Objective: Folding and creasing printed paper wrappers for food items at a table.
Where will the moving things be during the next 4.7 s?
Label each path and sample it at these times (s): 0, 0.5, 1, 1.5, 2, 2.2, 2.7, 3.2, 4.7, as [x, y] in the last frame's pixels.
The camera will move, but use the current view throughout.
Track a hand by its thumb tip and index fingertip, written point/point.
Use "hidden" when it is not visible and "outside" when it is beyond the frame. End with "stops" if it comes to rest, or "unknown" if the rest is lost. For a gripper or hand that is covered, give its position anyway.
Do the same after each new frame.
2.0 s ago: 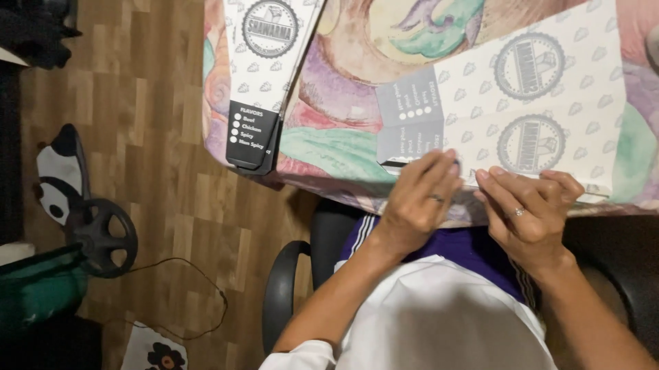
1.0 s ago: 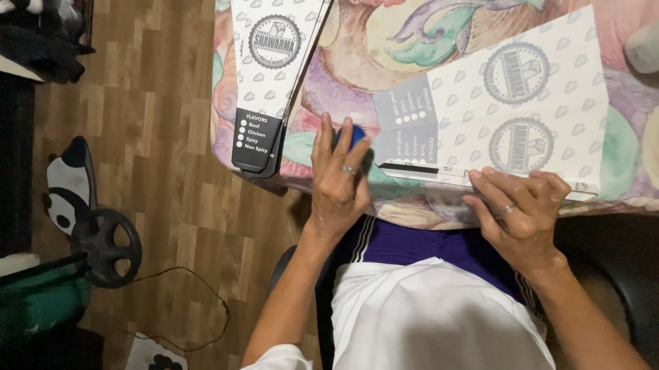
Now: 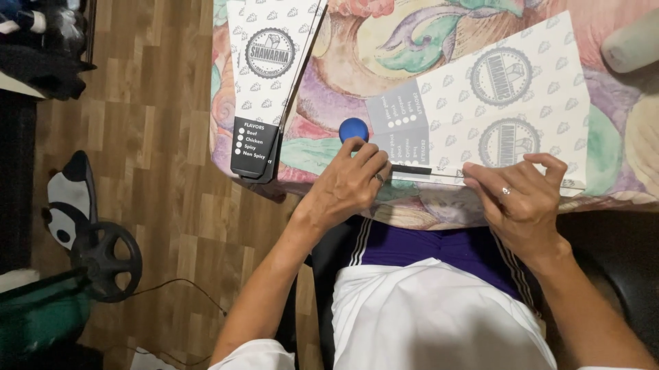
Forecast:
printed shawarma paper wrapper: [489, 118] [485, 117] [493, 103] [481, 103] [480, 107] [478, 108] [475, 117] [485, 132] [484, 132]
left hand: [380, 159]/[377, 175] [408, 176]/[403, 172] [412, 184]/[396, 173] [428, 178]/[416, 148] [433, 181]/[416, 144] [434, 182]/[416, 143] [433, 180]/[415, 142] [425, 176]/[415, 143] [394, 140]/[395, 134]
right hand: [467, 173]/[468, 170] [466, 166]/[471, 172] [520, 136]/[521, 143] [456, 140]/[455, 156] [467, 65]/[468, 55] [463, 51]/[460, 33] [475, 54]/[474, 47] [440, 148]/[443, 147] [444, 144]/[447, 149]

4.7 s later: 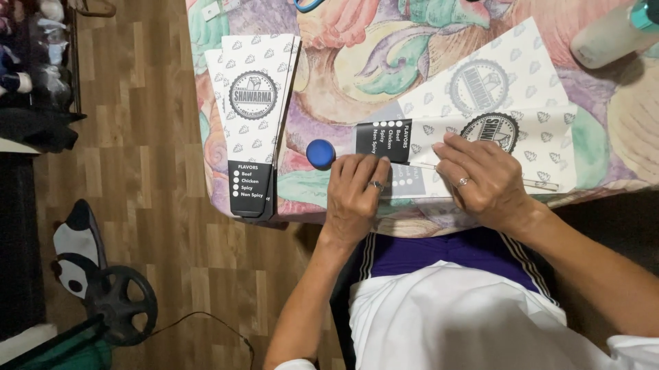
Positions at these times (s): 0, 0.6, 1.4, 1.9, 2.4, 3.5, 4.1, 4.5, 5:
round blue lid: [320, 154] [320, 154] [320, 154] [320, 154] [320, 154] [320, 154] [384, 145] [327, 131] [522, 121]
left hand: [387, 163]/[387, 158] [385, 157]/[389, 153] [384, 155]/[388, 153] [386, 152]/[394, 152] [391, 160]/[413, 158] [400, 160]/[401, 150] [418, 188]/[445, 176] [423, 187]/[450, 177] [420, 188]/[455, 163]
right hand: [436, 162]/[440, 166] [440, 170]/[444, 172] [529, 178]/[519, 180] [516, 178]/[518, 178] [542, 186]/[494, 179] [367, 159]/[366, 139] [434, 159]/[423, 142] [363, 141]/[360, 128] [541, 129]/[548, 120]

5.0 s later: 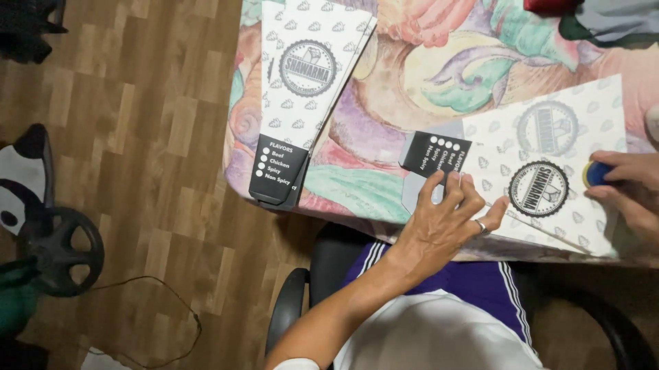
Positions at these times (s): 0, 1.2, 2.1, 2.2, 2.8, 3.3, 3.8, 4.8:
round blue lid: [598, 175] [423, 147] [415, 142] [472, 149] outside [651, 193] outside outside
printed shawarma paper wrapper: [515, 185] [522, 183] [500, 180] [512, 185] [519, 183] [320, 50] [295, 80] [302, 89]
printed shawarma paper wrapper: [530, 138] [530, 138] [530, 138] [530, 138] [530, 138] [530, 138] [530, 138] [532, 168]
left hand: [450, 211]/[502, 196] [467, 215]/[481, 211] [456, 222]/[469, 212] [481, 247]/[497, 204] [456, 191]/[479, 191] [263, 108]/[273, 95] [308, 148]/[271, 121] [465, 216]/[469, 211]
right hand: [588, 183]/[599, 176] [420, 152]/[426, 144] [410, 157]/[414, 140] [465, 158]/[467, 142] [648, 197]/outside [635, 194]/[651, 192] [654, 199]/outside [544, 239]/[554, 233]

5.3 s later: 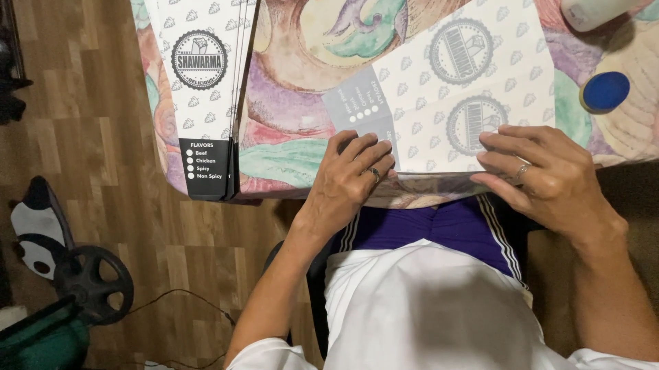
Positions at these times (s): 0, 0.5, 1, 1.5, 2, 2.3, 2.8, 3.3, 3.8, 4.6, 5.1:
left hand: [394, 161]/[391, 158] [391, 165]/[390, 161] [384, 157]/[388, 161] [384, 161]/[386, 163] [389, 164]/[387, 164] [391, 160]/[388, 161] [386, 161]/[389, 159] [393, 159]/[389, 161] [363, 164]/[359, 163] [351, 164]/[341, 139] [353, 167]/[351, 158]
right hand: [473, 174]/[486, 159] [476, 152]/[485, 155] [461, 162]/[474, 156] [461, 163]/[472, 157] [468, 157]/[469, 153] [460, 164]/[472, 157] [465, 151]/[474, 154] [405, 164]/[406, 163] [410, 164]/[407, 163] [415, 165]/[409, 162] [412, 158]/[409, 161]

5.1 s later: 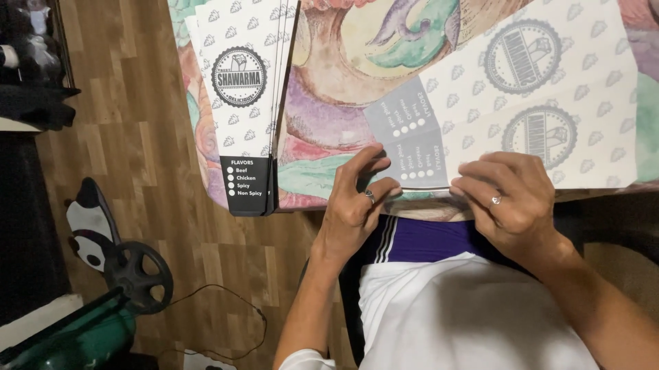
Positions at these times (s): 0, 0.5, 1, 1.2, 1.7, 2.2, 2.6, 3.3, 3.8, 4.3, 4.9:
left hand: [395, 188]/[394, 180] [396, 178]/[393, 183] [396, 176]/[392, 181] [395, 174]/[388, 178] [420, 186]/[423, 184] [410, 204]/[442, 183] [403, 198]/[458, 182] [406, 193]/[479, 180] [416, 199]/[492, 184] [406, 195]/[495, 179] [410, 196]/[494, 180]
right hand: [460, 179]/[457, 182] [455, 172]/[464, 176] [454, 173]/[464, 175] [454, 171]/[464, 175] [456, 166]/[464, 173] [499, 173]/[509, 175] [498, 172]/[505, 173] [497, 167]/[518, 171] [538, 177]/[544, 176] [531, 171]/[538, 173] [546, 172]/[573, 173]

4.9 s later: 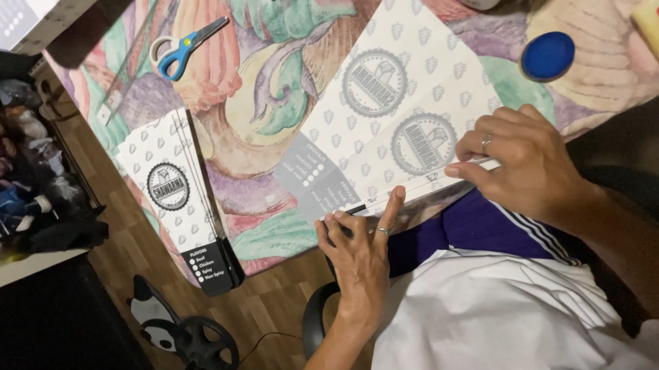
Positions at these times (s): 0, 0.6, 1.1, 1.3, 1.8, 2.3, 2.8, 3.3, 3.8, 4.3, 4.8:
round blue lid: [548, 57] [548, 57] [543, 54] [466, 143] [491, 164] [495, 161] [485, 159] [489, 149] [390, 199] [362, 205] [355, 206]
left hand: [344, 227]/[399, 193] [340, 231]/[397, 195] [346, 233]/[397, 192] [349, 229]/[396, 191] [349, 226]/[395, 191] [350, 228]/[396, 193] [356, 229]/[396, 190] [350, 227]/[394, 191] [359, 226]/[364, 201] [376, 233]/[347, 204] [379, 220]/[353, 210]
right hand: [446, 167]/[466, 161] [475, 153]/[497, 147] [516, 86]/[545, 80] [458, 167]/[463, 148] [470, 183]/[472, 164] [478, 179]/[479, 159] [466, 179]/[467, 160] [466, 171]/[464, 150] [390, 214]/[375, 199] [354, 220]/[344, 197] [404, 209]/[400, 196]

